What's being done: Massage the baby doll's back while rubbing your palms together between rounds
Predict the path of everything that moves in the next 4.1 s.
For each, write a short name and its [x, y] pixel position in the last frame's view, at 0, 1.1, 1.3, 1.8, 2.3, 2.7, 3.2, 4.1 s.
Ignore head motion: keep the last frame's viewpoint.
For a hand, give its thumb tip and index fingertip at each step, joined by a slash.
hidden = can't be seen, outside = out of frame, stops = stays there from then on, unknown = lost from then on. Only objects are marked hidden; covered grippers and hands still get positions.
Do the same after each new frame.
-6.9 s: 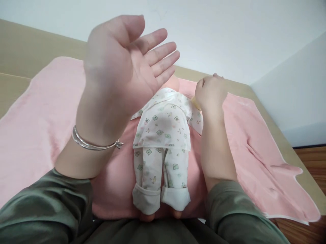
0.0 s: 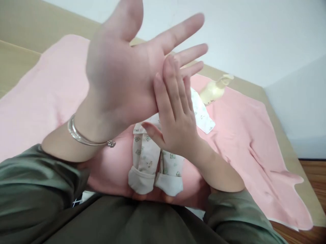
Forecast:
baby doll in white pajamas: [157, 129] [161, 125] [163, 124] [162, 126] stops
right hand: [138, 123]/[139, 77] [162, 107]/[162, 90] [169, 96]/[164, 84] [161, 105]/[159, 91] [172, 97]/[176, 85] [168, 95]/[163, 86] [178, 90]/[179, 87] [173, 98]/[174, 86]

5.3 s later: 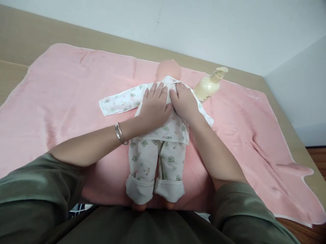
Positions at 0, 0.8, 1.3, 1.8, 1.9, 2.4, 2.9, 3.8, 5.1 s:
left hand: [168, 101]/[167, 86] [163, 94]/[164, 85] [159, 87]/[162, 85] [166, 97]/[167, 87] [164, 92]/[164, 84] [164, 92]/[165, 85] [166, 100]/[166, 88] [158, 90]/[159, 82] [158, 88]/[162, 84]
right hand: [172, 88]/[174, 83] [167, 94]/[172, 80] [167, 97]/[169, 86] [170, 91]/[173, 82] [168, 95]/[172, 85] [171, 90]/[173, 80] [171, 88]/[179, 81] [169, 90]/[168, 77] [165, 93]/[165, 84]

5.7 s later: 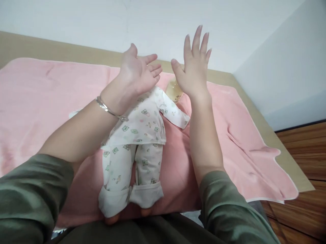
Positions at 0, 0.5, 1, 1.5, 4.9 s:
left hand: [130, 44]/[156, 55] [157, 47]/[175, 71] [127, 56]/[157, 69] [95, 35]/[126, 48] unknown
right hand: [174, 56]/[180, 29] [169, 60]/[168, 56] [173, 67]/[170, 66] [178, 68]/[173, 63] unknown

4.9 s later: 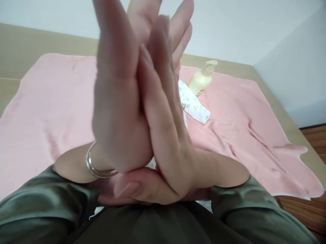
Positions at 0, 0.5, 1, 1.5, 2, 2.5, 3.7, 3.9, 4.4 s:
baby doll in white pajamas: [182, 108] [182, 108] [182, 108] [157, 127] stops

